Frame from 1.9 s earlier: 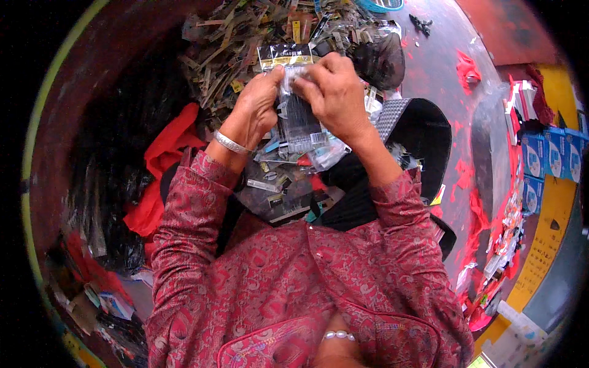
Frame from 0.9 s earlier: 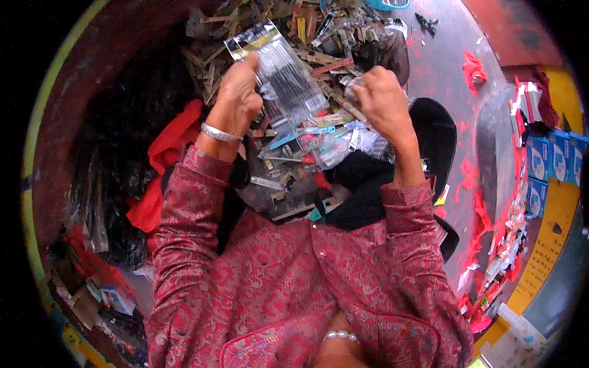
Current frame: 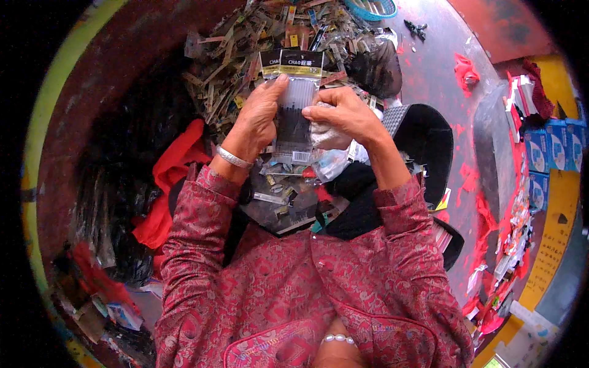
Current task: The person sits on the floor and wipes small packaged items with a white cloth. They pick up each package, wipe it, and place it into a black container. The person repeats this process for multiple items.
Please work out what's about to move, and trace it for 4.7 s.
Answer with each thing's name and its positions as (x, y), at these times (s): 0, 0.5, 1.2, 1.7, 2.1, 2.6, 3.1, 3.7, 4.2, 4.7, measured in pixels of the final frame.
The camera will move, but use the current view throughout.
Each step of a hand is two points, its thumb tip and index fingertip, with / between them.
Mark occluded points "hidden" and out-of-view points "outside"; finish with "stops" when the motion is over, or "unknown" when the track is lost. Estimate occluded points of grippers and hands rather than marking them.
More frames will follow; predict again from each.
white cloth: (328, 134) (349, 133) (377, 129) (360, 136) (312, 97) (337, 126) hidden hidden (339, 139) hidden
clear pack of black pen refills: (297, 109) (326, 109) (354, 104) (334, 105) (320, 125) (304, 151) (289, 176) (281, 130) (277, 98) (299, 77)
clear pack of black pen refills: hidden (295, 106) (291, 100) (306, 110) (306, 116) (299, 115) (323, 159) (300, 116) (282, 85) (276, 85)
left hand: (282, 75)/(297, 79) (279, 76)/(306, 81) (284, 76)/(313, 87) (288, 79)/(328, 93) (291, 81)/(316, 88) (292, 85)/(315, 98) (315, 160)/(328, 140) (277, 78)/(309, 87) (233, 59)/(274, 54) (231, 57)/(297, 64)
right hand: (309, 110)/(314, 118) (333, 109)/(336, 111) (363, 101)/(366, 110) (337, 112)/(337, 118) (323, 76)/(329, 73) (326, 100)/(329, 107) (293, 86)/(311, 81) (272, 117)/(288, 112) (325, 97)/(323, 114) (310, 124)/(312, 114)

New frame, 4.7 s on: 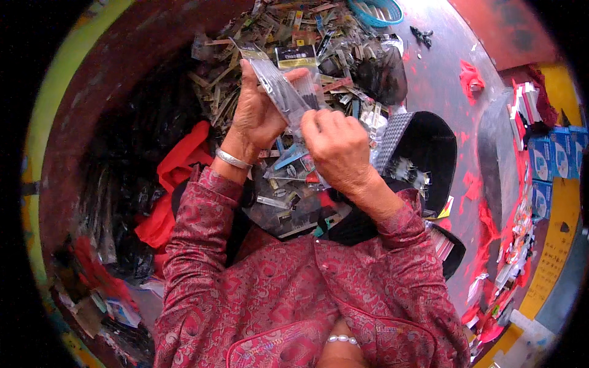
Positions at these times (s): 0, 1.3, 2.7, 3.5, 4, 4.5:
white cloth: hidden (290, 109) (323, 108) (393, 79) (346, 116) (401, 91)
clear pack of black pen refills: (304, 83) (321, 71) hidden hidden hidden hidden
clear pack of black pen refills: (281, 90) (290, 93) (320, 127) (313, 133) (314, 154) (313, 142)
left hand: (237, 62)/(302, 70) (269, 65)/(308, 68) (293, 85)/(341, 105) (312, 159)/(341, 136) (310, 170)/(340, 153) (313, 168)/(339, 142)
right hand: (313, 131)/(315, 121) (284, 113)/(294, 100) (321, 104)/(332, 93) (389, 61)/(391, 59) (331, 103)/(332, 98) (405, 63)/(393, 63)

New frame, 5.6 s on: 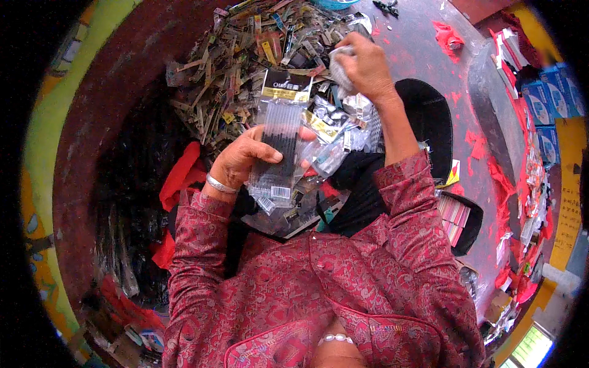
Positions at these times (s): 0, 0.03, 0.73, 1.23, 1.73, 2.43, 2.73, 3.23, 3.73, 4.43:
white cloth: (341, 70) (347, 66) (320, 124) (342, 108) (305, 122) (273, 93) (327, 59) (263, 91) (325, 92) (326, 61)
clear pack of black pen refills: hidden hidden (286, 108) (305, 94) (267, 113) (272, 127) (281, 125) (271, 126) (252, 100) (287, 120)
clear pack of black pen refills: (280, 136) (277, 136) (254, 109) (240, 108) hidden hidden hidden hidden hidden hidden
left hand: (278, 160)/(306, 133) (277, 158)/(305, 132) (260, 125)/(280, 89) (241, 116)/(268, 86) (255, 94)/(285, 96) (266, 113)/(289, 104) (277, 145)/(303, 105) (257, 98)/(280, 95) (238, 86)/(273, 77) (286, 127)/(301, 99)
right hand: (341, 54)/(343, 47) (347, 51)/(349, 43) (293, 97)/(298, 105) (319, 76)/(316, 81) (279, 88)/(278, 103) (270, 95)/(274, 77) (324, 48)/(331, 45) (260, 92)/(267, 78) (308, 69)/(306, 83) (326, 39)/(328, 47)

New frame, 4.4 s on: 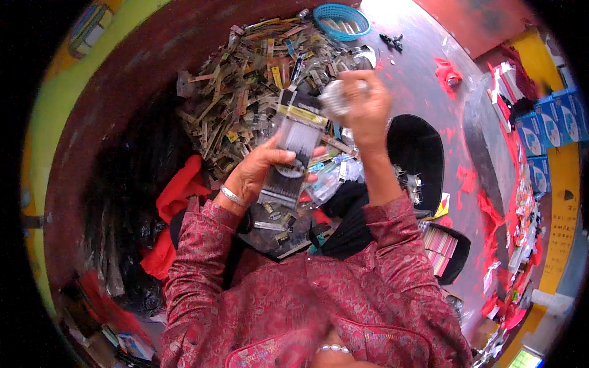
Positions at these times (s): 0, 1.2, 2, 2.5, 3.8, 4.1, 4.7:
white cloth: (336, 98) (327, 149) (358, 140) (355, 131) hidden (335, 135) (312, 145)
clear pack of black pen refills: (294, 147) (278, 136) (328, 114) (325, 109) (264, 132) (250, 112) (267, 91)
clear pack of black pen refills: hidden hidden (267, 133) (267, 138) hidden (244, 143) (254, 128)
left hand: (294, 155)/(308, 129) (284, 138)/(289, 117) (256, 111)/(285, 106) (265, 124)/(288, 123) (257, 116)/(277, 117) (229, 98)/(252, 92) (239, 97)/(259, 100)
right hand: (339, 77)/(339, 84) (308, 120)/(306, 136) (342, 113)/(342, 119) (342, 103)/(342, 105) (271, 163)/(273, 153) (327, 116)/(326, 116) (305, 118)/(303, 120)

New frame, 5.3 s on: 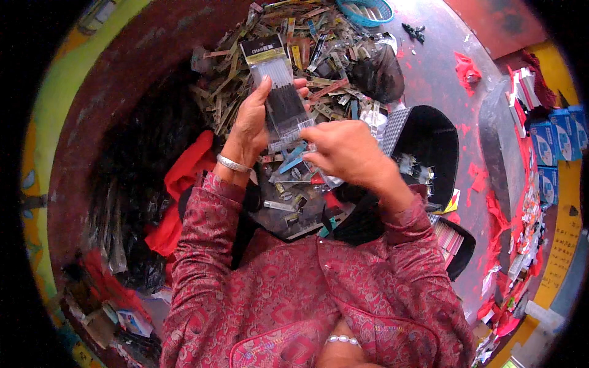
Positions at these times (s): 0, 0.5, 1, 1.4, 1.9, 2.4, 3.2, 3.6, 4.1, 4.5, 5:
white cloth: hidden hidden (303, 88) (318, 161) (327, 150) (345, 108) (325, 136) (354, 133) (374, 97) (313, 135) (318, 121)
clear pack of black pen refills: (280, 90) (282, 95) (292, 106) (276, 94) (287, 93) (306, 116) hidden hidden hidden hidden hidden
clear pack of black pen refills: hidden hidden hidden hidden hidden hidden hidden (322, 113) (305, 109) (275, 87) (310, 62)
left hand: (266, 75)/(301, 81) (268, 78)/(303, 81) (275, 80)/(306, 82) (259, 73)/(297, 73) (271, 73)/(303, 74) (306, 124)/(318, 106) (316, 126)/(317, 96) (288, 98)/(292, 89) (309, 111)/(318, 111) (273, 88)/(283, 87) (285, 84)/(292, 83)
right hand: (312, 148)/(314, 133) (284, 136)/(285, 125) (299, 87)/(306, 80) (310, 152)/(309, 145) (305, 133)/(313, 143) (325, 102)/(336, 102) (307, 99)/(309, 106) (336, 102)/(326, 99) (372, 65)/(366, 72) (301, 107)/(312, 111) (323, 90)/(324, 93)

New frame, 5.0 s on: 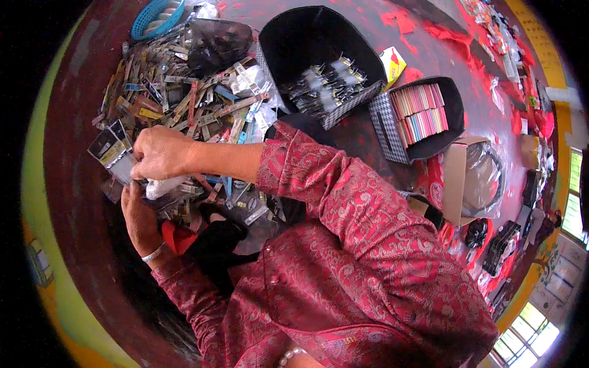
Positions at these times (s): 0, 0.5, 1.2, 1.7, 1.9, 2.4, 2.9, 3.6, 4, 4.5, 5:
white cloth: (164, 186) (337, 47) (340, 80) (342, 77) (340, 75) (335, 68) (174, 104) hidden hidden hidden hidden
clear pack of black pen refills: (121, 158) (321, 34) (323, 80) (326, 67) hidden hidden hidden hidden hidden hidden hidden
clear pack of black pen refills: hidden (187, 162) (187, 162) (187, 162) (187, 162) (187, 162) (187, 162) (187, 162) (196, 147) (197, 147) (176, 194)
left hand: (134, 182)/(139, 172) (157, 171)/(167, 162) (175, 176)/(183, 174) (184, 181)/(190, 179) (188, 176)/(194, 175) (169, 177)/(177, 173) (122, 207)/(129, 208) (128, 208)/(135, 218) (136, 209)/(141, 219) (158, 193)/(168, 189) (175, 196)/(180, 188)
right hand: (137, 174)/(147, 163) (327, 27)/(325, 31) (339, 64)/(340, 69) (340, 66)/(344, 61) (330, 73)/(317, 61) (326, 56)/(314, 46) (153, 107)/(163, 101) (199, 159)/(191, 163) (219, 145)/(216, 145) (213, 144)/(209, 143) (195, 153)/(186, 154)

